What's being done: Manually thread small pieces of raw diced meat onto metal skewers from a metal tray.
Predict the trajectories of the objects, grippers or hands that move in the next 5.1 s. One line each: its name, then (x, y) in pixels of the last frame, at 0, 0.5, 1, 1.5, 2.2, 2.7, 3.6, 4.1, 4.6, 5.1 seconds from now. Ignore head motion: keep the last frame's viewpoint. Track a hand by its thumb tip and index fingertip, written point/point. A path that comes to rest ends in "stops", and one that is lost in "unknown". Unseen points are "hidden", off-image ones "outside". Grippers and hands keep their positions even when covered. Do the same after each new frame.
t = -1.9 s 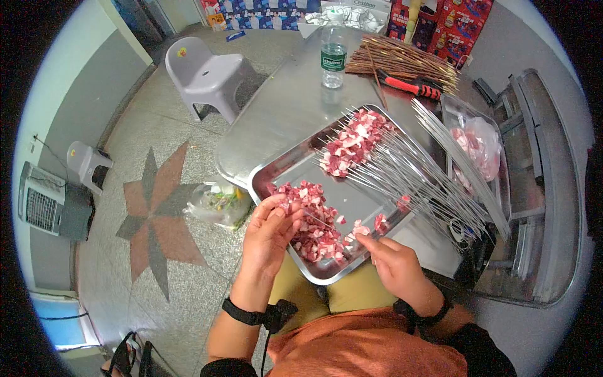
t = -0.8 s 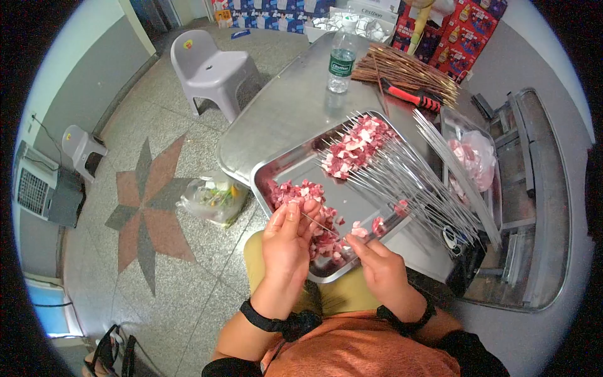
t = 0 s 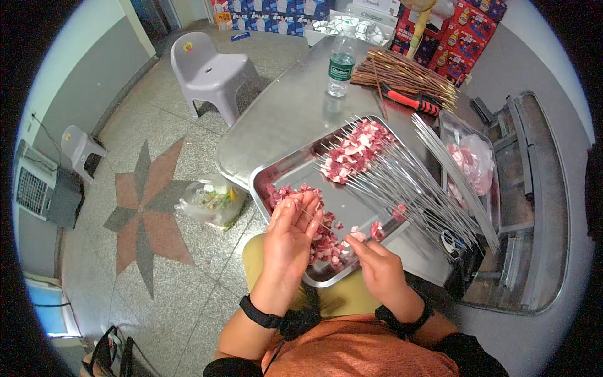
thin metal skewer: (343, 237) (341, 237) (336, 233) (340, 239) (341, 241) (333, 249) (339, 249) (336, 252) (340, 254) (369, 241)
red diced meat pieces: (295, 201) (296, 201) (297, 196) (296, 200) (296, 204) (293, 216) (327, 241) (326, 245) (334, 253) (361, 224)
left hand: (288, 199)/(298, 193) (289, 196)/(296, 192) (289, 193)/(295, 190) (287, 192)/(303, 186) (289, 200)/(303, 196) (288, 209)/(302, 213) (307, 214)/(323, 219) (302, 210)/(322, 217) (321, 228)/(333, 226) (283, 206)/(285, 199)
right hand: (363, 255)/(349, 234) (360, 257)/(345, 234) (349, 251)/(339, 228) (357, 256)/(344, 234) (360, 262)/(346, 237) (348, 270)/(337, 244) (344, 260)/(338, 247) (342, 262)/(332, 252) (343, 264)/(335, 252) (386, 246)/(378, 239)

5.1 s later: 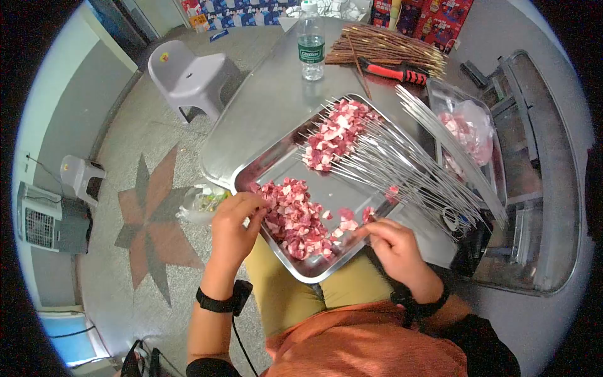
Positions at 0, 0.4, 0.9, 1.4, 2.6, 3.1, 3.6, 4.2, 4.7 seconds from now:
thin metal skewer: (355, 233) (365, 230) (348, 220) (338, 227) (384, 217) (349, 232) (355, 232) (347, 200) (331, 218)
red diced meat pieces: (345, 215) (350, 216) (332, 213) (320, 221) (370, 207) (331, 226) (328, 209) (325, 191) (314, 216)
pale fatty meat pieces: hidden hidden (284, 197) (273, 216) hidden (301, 207) (311, 220) (282, 203) (278, 205)
small white fat piece: hidden hidden hidden hidden hidden (311, 209) (328, 224) (345, 217) (349, 214)
left hand: (260, 207)/(260, 199) (280, 209)/(286, 200) (278, 196)/(286, 187) (276, 213)/(278, 209) (345, 226)/(348, 220) (280, 196)/(285, 191) (314, 217)/(310, 205) (275, 200)/(279, 192) (270, 202)/(273, 193)
right hand: (374, 236)/(364, 229) (380, 233)/(371, 228) (364, 234)/(353, 219) (359, 245)/(344, 224) (400, 230)/(389, 215) (367, 252)/(354, 231) (333, 230)/(337, 216) (344, 210)/(345, 199) (350, 237)/(334, 218)

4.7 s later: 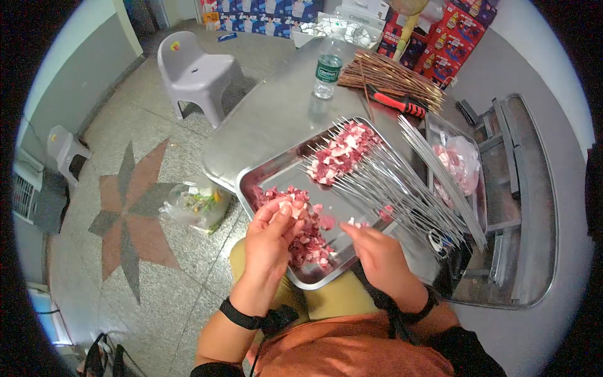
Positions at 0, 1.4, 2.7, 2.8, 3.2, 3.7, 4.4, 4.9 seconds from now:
thin metal skewer: (341, 225) (335, 238) (330, 249) (331, 249) (332, 251) (331, 251) (366, 230) (373, 227)
red diced meat pieces: (326, 222) (321, 233) (318, 243) (319, 244) (319, 247) (321, 242) (358, 226) (364, 223)
pale fatty meat pieces: (292, 208) (303, 218) (304, 231) (305, 231) (310, 238) (309, 233) (347, 219) (354, 217)
left hand: (286, 204)/(288, 197) (299, 216)/(300, 210) (286, 218)/(307, 218) (286, 218)/(306, 220) (293, 226)/(310, 229) (293, 219)/(306, 217) (287, 222)/(293, 215) (296, 211)/(298, 203)
right hand: (357, 244)/(345, 225) (350, 259)/(338, 235) (344, 263)/(333, 244) (346, 265)/(335, 246) (344, 265)/(333, 245) (344, 264)/(335, 247) (376, 243)/(368, 228) (383, 235)/(377, 226)

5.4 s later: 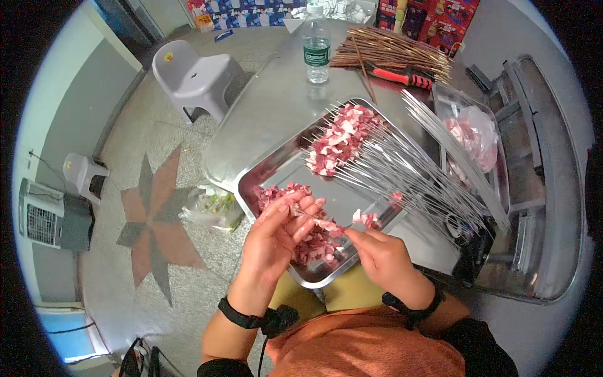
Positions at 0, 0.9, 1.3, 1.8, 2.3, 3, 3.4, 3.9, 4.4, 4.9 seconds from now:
thin metal skewer: (346, 232) (336, 244) (337, 246) (338, 244) (337, 240) (329, 248) (327, 247) (328, 249) (336, 246) (368, 201)
red diced meat pieces: (335, 230) (326, 241) (327, 243) (327, 242) (327, 238) (319, 246) (317, 244) (318, 248) (317, 237) (338, 186)
pale fatty meat pieces: (324, 224) (314, 235) (317, 235) (316, 236) (316, 232) (309, 239) (308, 237) (312, 238) (320, 207) (328, 177)
red and white diced meat pieces: (293, 209) (286, 213) (283, 215) (283, 215) (283, 214) (279, 221) (286, 225) (300, 231) (300, 224) (317, 170)
left hand: (284, 201)/(298, 191) (276, 211)/(285, 202) (271, 206)/(289, 195) (271, 205)/(280, 196) (278, 206)/(289, 193) (266, 213)/(286, 215) (266, 211)/(290, 208) (283, 219)/(309, 211) (279, 211)/(289, 199) (253, 204)/(259, 189)
right hand: (358, 246)/(347, 227) (345, 258)/(336, 241) (348, 256)/(338, 243) (354, 261)/(339, 242) (347, 253)/(337, 238) (338, 261)/(327, 244) (337, 259)/(328, 244) (334, 258)/(326, 244) (345, 257)/(338, 242) (383, 213)/(372, 204)

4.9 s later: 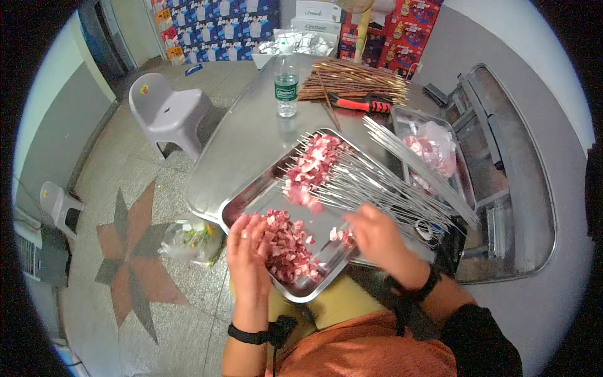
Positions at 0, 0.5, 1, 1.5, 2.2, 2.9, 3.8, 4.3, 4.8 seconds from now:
thin metal skewer: hidden hidden hidden (389, 218) (352, 248) (324, 254) (319, 256) (314, 254) (314, 261)
pink diced meat piece: hidden hidden hidden hidden (266, 218) (265, 231) (268, 230) (274, 236) (276, 244)
left hand: (243, 226)/(245, 214) (239, 242)/(243, 232) (260, 239)/(263, 230) (258, 235)/(258, 228) (271, 220)/(274, 221) (262, 227)/(264, 214) (263, 226)/(269, 219) (254, 229)/(274, 221) (264, 233)/(280, 233)
right hand: (358, 224)/(347, 217) (382, 172)/(381, 168) (425, 160)/(426, 159) (409, 231)/(392, 216) (361, 250)/(355, 245) (343, 268)/(327, 251) (340, 270)/(326, 252) (332, 268)/(317, 250) (330, 275)/(314, 254)

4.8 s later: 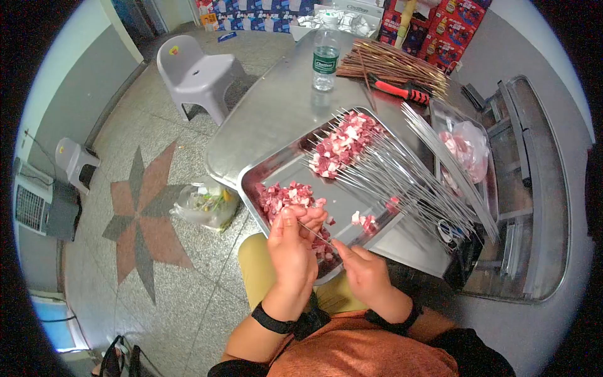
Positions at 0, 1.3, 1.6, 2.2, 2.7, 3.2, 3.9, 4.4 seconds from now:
thin metal skewer: (333, 244) (389, 215) (391, 214) (356, 231) (345, 243) (345, 250) (342, 244) (343, 244)
pink diced meat piece: (296, 220) (371, 198) (370, 195) (331, 216) (316, 228) (318, 239) (315, 228) (316, 227)
red and white diced meat pieces: hidden hidden hidden (303, 196) (290, 213) (287, 217) (292, 211) (292, 209)
left hand: (286, 207)/(303, 209) (319, 203)/(324, 195) (316, 197)/(316, 195) (296, 188)/(299, 181) (286, 209)/(291, 195) (270, 209)/(285, 196) (284, 208)/(282, 200) (282, 206)/(276, 204)
right hand: (347, 262)/(334, 237) (401, 235)/(394, 213) (402, 229)/(396, 210) (371, 244)/(361, 229) (363, 265)/(349, 241) (369, 268)/(353, 249) (359, 266)/(345, 241) (364, 264)/(348, 242)

